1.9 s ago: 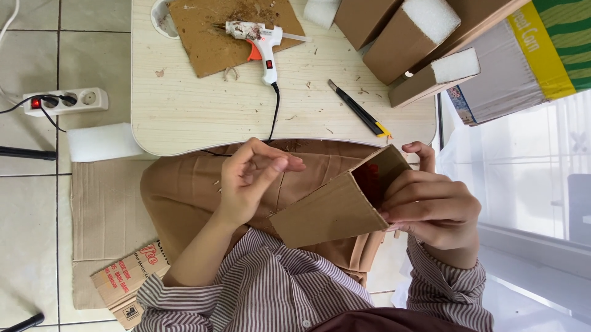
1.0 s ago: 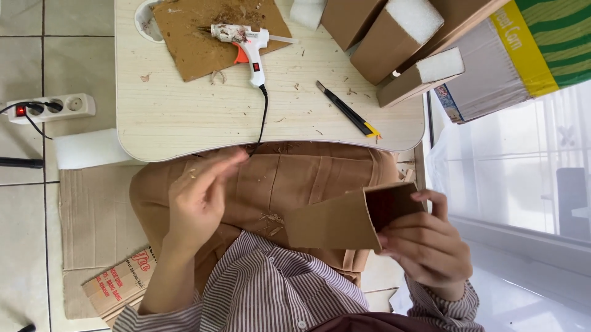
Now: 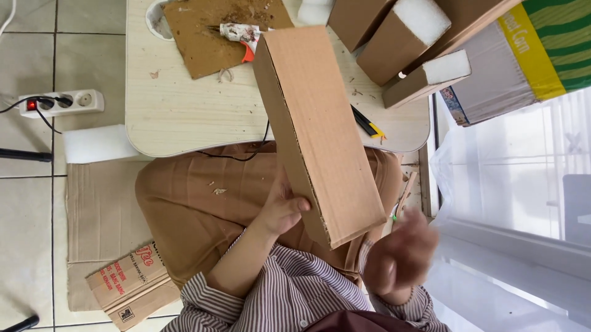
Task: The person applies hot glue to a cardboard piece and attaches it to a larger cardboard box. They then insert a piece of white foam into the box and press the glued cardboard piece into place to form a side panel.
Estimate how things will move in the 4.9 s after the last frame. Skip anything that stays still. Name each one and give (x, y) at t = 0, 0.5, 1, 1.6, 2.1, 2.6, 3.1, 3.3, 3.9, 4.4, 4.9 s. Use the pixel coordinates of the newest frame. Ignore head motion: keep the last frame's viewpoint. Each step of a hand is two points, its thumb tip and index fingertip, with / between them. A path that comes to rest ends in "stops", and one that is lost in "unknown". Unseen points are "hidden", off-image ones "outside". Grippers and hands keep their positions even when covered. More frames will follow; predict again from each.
long brown cardboard box: (319, 134) (404, 107) (421, 105) (366, 104) (348, 106) (309, 117) (292, 118) (272, 111) (180, 125) (191, 127) (222, 120)
white hot glue gun: (246, 37) (246, 37) (246, 37) (246, 37) (246, 37) (246, 37) (246, 37) (243, 40) (238, 44) (254, 48) (297, 199)
left hand: (312, 212)/(299, 154) (320, 204)/(317, 191) (320, 188)/(320, 189) (309, 189)/(282, 132) (315, 210)/(297, 149) (288, 190)/(268, 139) (279, 190)/(262, 141) (268, 183)/(246, 137) (183, 175)/(165, 156) (192, 177)/(177, 156) (219, 178)/(218, 156)
right hand: (391, 246)/(390, 239) (352, 190)/(412, 148) (345, 181)/(430, 153) (346, 175)/(390, 132) (332, 180)/(370, 132) (305, 186)/(338, 130) (296, 184)/(326, 126) (284, 174)/(310, 116) (247, 77)/(269, 59) (281, 99)/(282, 76) (338, 218)/(333, 193)

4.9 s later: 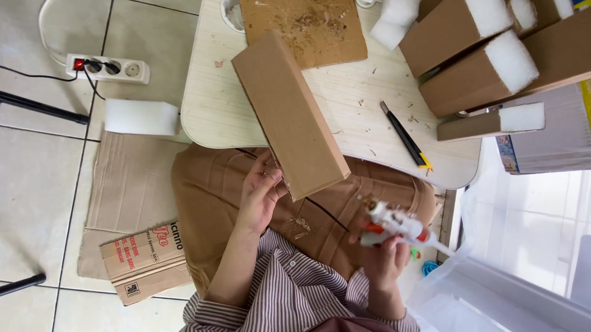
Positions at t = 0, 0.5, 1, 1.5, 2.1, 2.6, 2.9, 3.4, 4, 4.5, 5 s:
long brown cardboard box: (290, 116) (297, 114) (294, 114) (294, 112) (299, 113) stops
white hot glue gun: (397, 226) (378, 217) (350, 169) (345, 165) (348, 168) (352, 176) (356, 177) (361, 182) (367, 188) (373, 195) (373, 203)
left hand: (276, 174)/(276, 151) (296, 176)/(284, 149) (296, 176)/(287, 156) stops
right hand: (392, 240)/(390, 213) (360, 230)/(362, 211) (341, 183)/(338, 185) (336, 182)/(335, 191) (340, 188)/(342, 195) (342, 195)/(344, 196) (344, 197)/(346, 200) (346, 201)/(349, 205) (351, 209)/(354, 213) (360, 218)/(360, 220) (362, 230)/(363, 219)

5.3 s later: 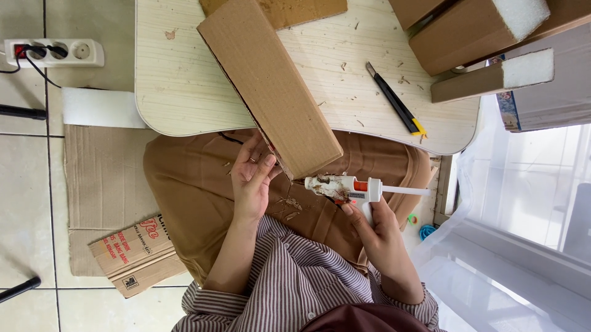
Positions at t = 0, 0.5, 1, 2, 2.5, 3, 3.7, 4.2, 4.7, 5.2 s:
long brown cardboard box: (270, 86) (267, 86) (238, 93) (332, 83) (355, 86) (395, 83) (401, 87) (412, 83) (423, 83) (440, 82)
white hot glue gun: (352, 190) (405, 200) outside outside stops
left hand: (270, 161)/(261, 133) (267, 161)/(259, 134) (232, 162)/(231, 140) (302, 169)/(294, 128) (316, 171)/(307, 127) (318, 219)/(327, 130) (321, 242)/(330, 134) (319, 253)/(329, 146) (325, 258)/(330, 154) (335, 261)/(334, 171)
right hand: (349, 211)/(349, 202) (414, 219)/(397, 208) (337, 8)/(337, 17) (348, 145)/(372, 85) (360, 150)/(397, 87) (387, 153)/(431, 92) (388, 153)/(435, 94) (399, 152)/(449, 91) (410, 146)/(460, 95) (428, 145)/(476, 98)

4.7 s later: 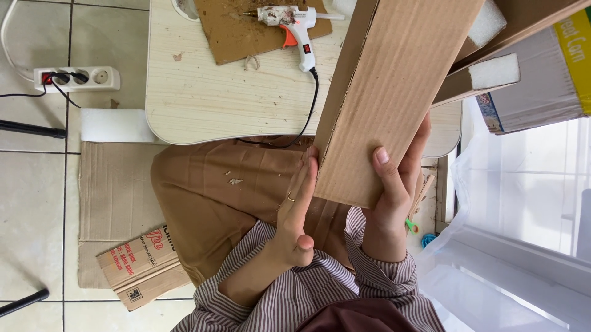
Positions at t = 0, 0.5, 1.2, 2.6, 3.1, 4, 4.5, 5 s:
long brown cardboard box: (390, 92) (405, 91) (406, 93) (396, 100) (396, 101) (414, 101) (423, 98) (410, 92)
left hand: (309, 252)/(315, 158) (321, 256)/(320, 175) (314, 233)/(332, 160) (311, 246)/(333, 154) (302, 253)/(330, 154) (310, 259)/(333, 163) (301, 257)/(325, 183) (275, 215)/(299, 206)
right hand: (384, 148)/(427, 102) (400, 147)/(442, 104) (394, 161)/(431, 112) (347, 166)/(427, 104) (349, 168)/(427, 107) (362, 157)/(437, 117) (375, 148)/(449, 114) (367, 151)/(440, 109)

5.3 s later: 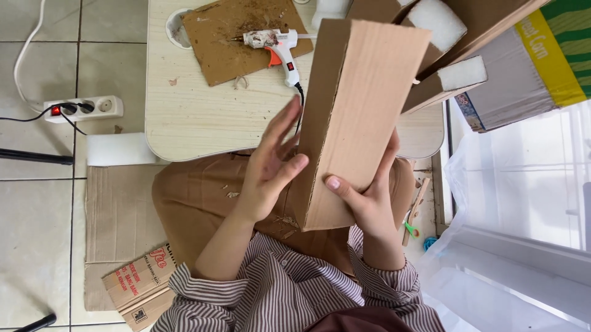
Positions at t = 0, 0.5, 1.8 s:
long brown cardboard box: (358, 120) (348, 144) (328, 149)
left hand: (309, 157)/(301, 101) (322, 172)/(311, 121) (322, 169)/(292, 104)
right hand: (324, 179)/(387, 118) (346, 165)/(384, 122) (335, 161)/(361, 119)

